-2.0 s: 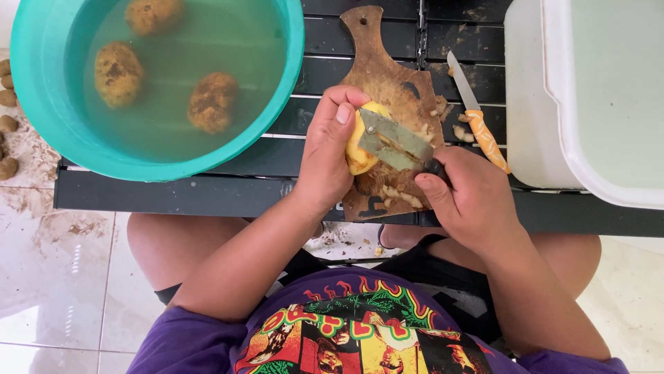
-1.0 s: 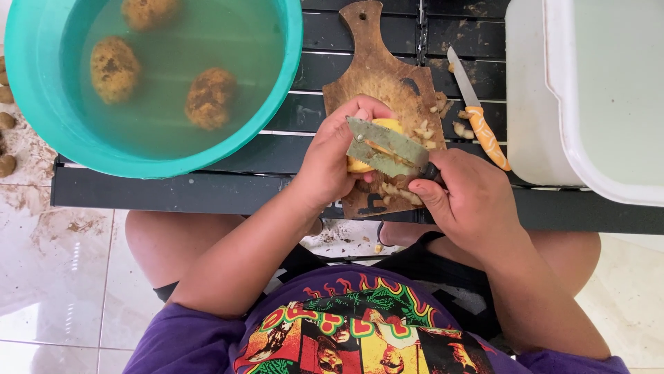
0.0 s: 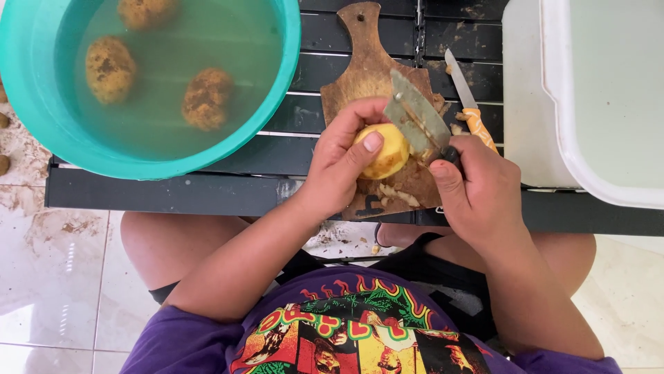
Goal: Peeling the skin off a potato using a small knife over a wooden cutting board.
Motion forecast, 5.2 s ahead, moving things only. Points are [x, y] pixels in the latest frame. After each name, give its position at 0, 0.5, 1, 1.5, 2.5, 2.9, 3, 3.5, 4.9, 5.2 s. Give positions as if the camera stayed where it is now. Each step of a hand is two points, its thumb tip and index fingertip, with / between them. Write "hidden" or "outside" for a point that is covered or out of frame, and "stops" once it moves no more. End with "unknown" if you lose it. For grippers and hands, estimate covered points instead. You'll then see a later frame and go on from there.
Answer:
peeled yellow potato: [381, 151] [370, 132] [373, 138] [375, 146] [380, 156] [399, 167] [398, 166] [394, 152] [360, 127] [376, 146]
wide-bladed peeler knife with black handle: [422, 123] [399, 138] [399, 134] [398, 138] [459, 116] [501, 142] [507, 145] [483, 114] [397, 142] [393, 135]
left hand: [376, 135]/[391, 105] [351, 113]/[375, 102] [358, 119]/[380, 106] [367, 140]/[381, 127] [368, 152]/[388, 125] [403, 175]/[403, 126] [403, 172]/[403, 124] [396, 154]/[409, 119] [330, 100]/[355, 93] [340, 107]/[362, 103]
right hand: [437, 161]/[442, 155] [416, 173]/[434, 158] [416, 171]/[431, 156] [418, 174]/[426, 169] [428, 155]/[448, 150] [428, 164]/[432, 149] [429, 162]/[434, 155] [424, 157]/[429, 149] [417, 172]/[432, 160] [414, 169]/[428, 154]

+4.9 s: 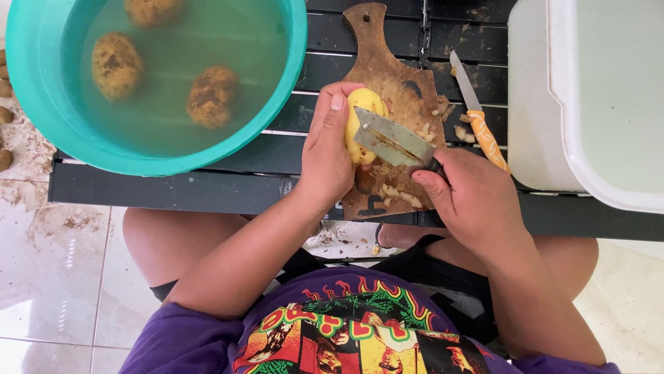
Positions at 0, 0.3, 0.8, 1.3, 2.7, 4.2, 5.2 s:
peeled yellow potato: [364, 127] [380, 145] [397, 158] [372, 137] [382, 153] [377, 149] [360, 129]
wide-bladed peeler knife with black handle: [400, 142] [397, 135] [427, 105] [464, 106] [400, 131] [473, 127] [399, 127]
left hand: [335, 99]/[359, 93] [345, 106]/[367, 103] [369, 132]/[387, 127] [348, 114]/[366, 99] [359, 117]/[388, 116] [351, 122]/[373, 113] [334, 99]/[353, 86]
right hand: [420, 173]/[435, 161] [417, 169]/[431, 155] [447, 145]/[443, 147] [432, 153]/[459, 150] [424, 165]/[432, 151] [431, 154]/[461, 150] [427, 163]/[430, 145]

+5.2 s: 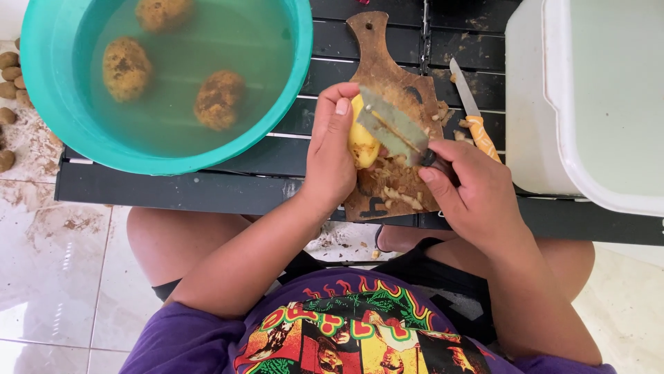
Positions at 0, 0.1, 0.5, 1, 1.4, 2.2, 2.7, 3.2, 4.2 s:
peeled yellow potato: [363, 132] [364, 131] [371, 138] [386, 160] [395, 158] [374, 139] [364, 127] [389, 154] [367, 134]
wide-bladed peeler knife with black handle: [400, 130] [389, 147] [391, 145] [392, 133] [417, 104] [458, 104] [390, 145] [420, 112] [392, 147]
left hand: [338, 103]/[356, 91] [337, 103]/[351, 93] [349, 110]/[363, 102] [365, 127]/[377, 122] [371, 132]/[384, 126] [349, 116]/[364, 100] [328, 106]/[351, 89] [363, 126]/[386, 119] [338, 104]/[364, 93]
right hand: [427, 165]/[431, 148] [424, 171]/[427, 155] [417, 174]/[430, 159] [423, 165]/[431, 150] [444, 148]/[453, 132] [441, 140]/[457, 139] [422, 167]/[425, 157] [447, 153]/[441, 151] [419, 172]/[424, 156]

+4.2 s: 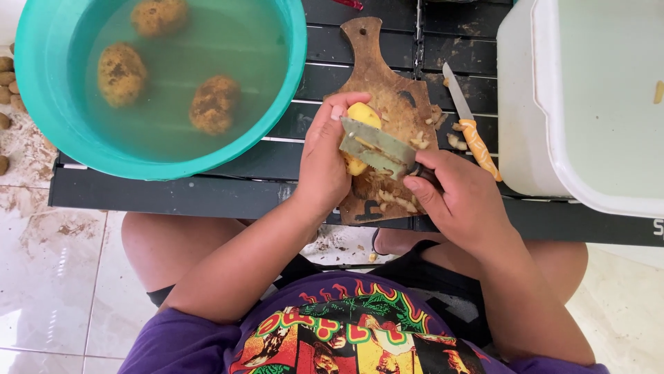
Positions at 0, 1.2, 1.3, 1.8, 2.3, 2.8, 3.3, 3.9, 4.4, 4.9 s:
peeled yellow potato: [360, 138] [381, 157] [378, 154] [373, 136] [357, 143] [352, 140] [356, 139] [359, 147] [369, 154] [362, 148]
wide-bladed peeler knife with black handle: [385, 151] [447, 117] [448, 116] [454, 109] [446, 111] [384, 145] [373, 157] [375, 142] [440, 106] [464, 127]
left hand: [331, 108]/[357, 98] [369, 130]/[391, 121] [364, 126]/[386, 117] [373, 126]/[362, 102] [353, 121]/[353, 103] [333, 109]/[348, 102] [329, 107]/[348, 103] [337, 112]/[351, 108] [351, 128]/[360, 111] [345, 122]/[357, 109]
right hand: [412, 176]/[417, 159] [433, 146]/[439, 147] [424, 154]/[446, 151] [436, 142]/[444, 132] [435, 150]/[440, 154] [413, 175]/[413, 159] [401, 185]/[407, 169] [405, 176]/[409, 163] [454, 149]/[450, 149] [432, 153]/[450, 154]

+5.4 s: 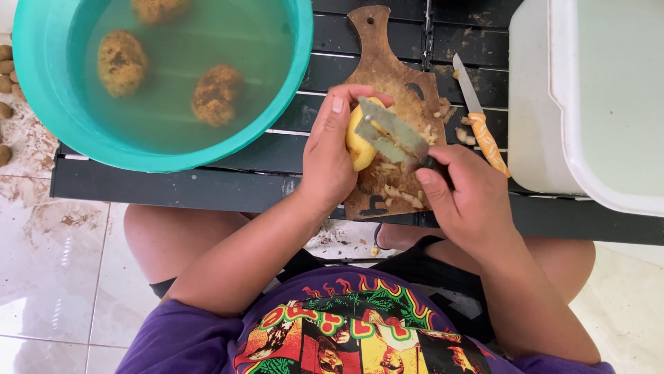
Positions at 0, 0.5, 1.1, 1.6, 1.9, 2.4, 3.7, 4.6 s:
peeled yellow potato: [364, 134] [379, 148] [382, 148] [376, 135] [375, 141] [376, 145] [394, 159] [381, 125]
wide-bladed peeler knife with black handle: [398, 136] [402, 124] [483, 130] [477, 127] [414, 126] [403, 148] [467, 118] [465, 112]
left hand: [337, 101]/[364, 95] [352, 115]/[378, 111] [360, 117]/[384, 112] [391, 142]/[377, 102] [365, 118]/[386, 106] [360, 113]/[382, 118] [381, 138]/[398, 136] [385, 125]/[370, 95]
right hand: [420, 166]/[424, 156] [425, 164]/[434, 149] [437, 169]/[467, 163] [459, 154]/[462, 142] [441, 166]/[450, 151] [431, 176]/[440, 160] [456, 144]/[459, 151] [443, 153]/[455, 145]

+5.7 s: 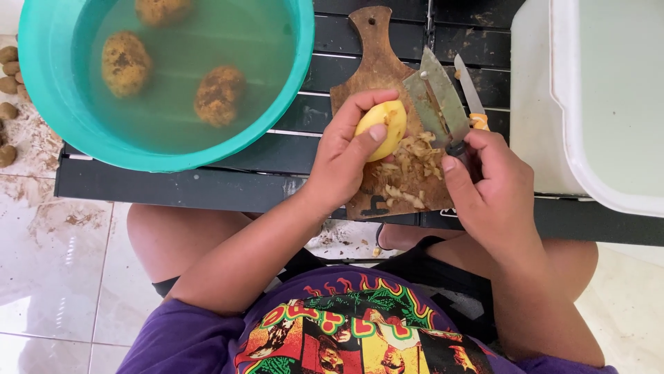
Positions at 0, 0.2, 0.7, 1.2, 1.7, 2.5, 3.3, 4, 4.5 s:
wide-bladed peeler knife with black handle: [439, 105] [444, 103] [436, 103] [424, 113] [425, 109] [425, 115] [405, 146] [404, 145] [408, 136]
left hand: [382, 127]/[392, 97] [393, 138]/[376, 100] [397, 138]/[387, 92] [391, 140]/[381, 100] [398, 148]/[392, 110] [382, 128]/[385, 93] [405, 174]/[389, 74] [412, 169]/[411, 95] [415, 166]/[411, 106]
right hand: [457, 149]/[462, 142] [458, 149]/[463, 139] [454, 159]/[449, 148] [449, 168]/[442, 155] [450, 164]/[443, 151] [448, 163]/[447, 151] [436, 176]/[442, 165] [433, 175]/[441, 159] [436, 174]/[443, 156]

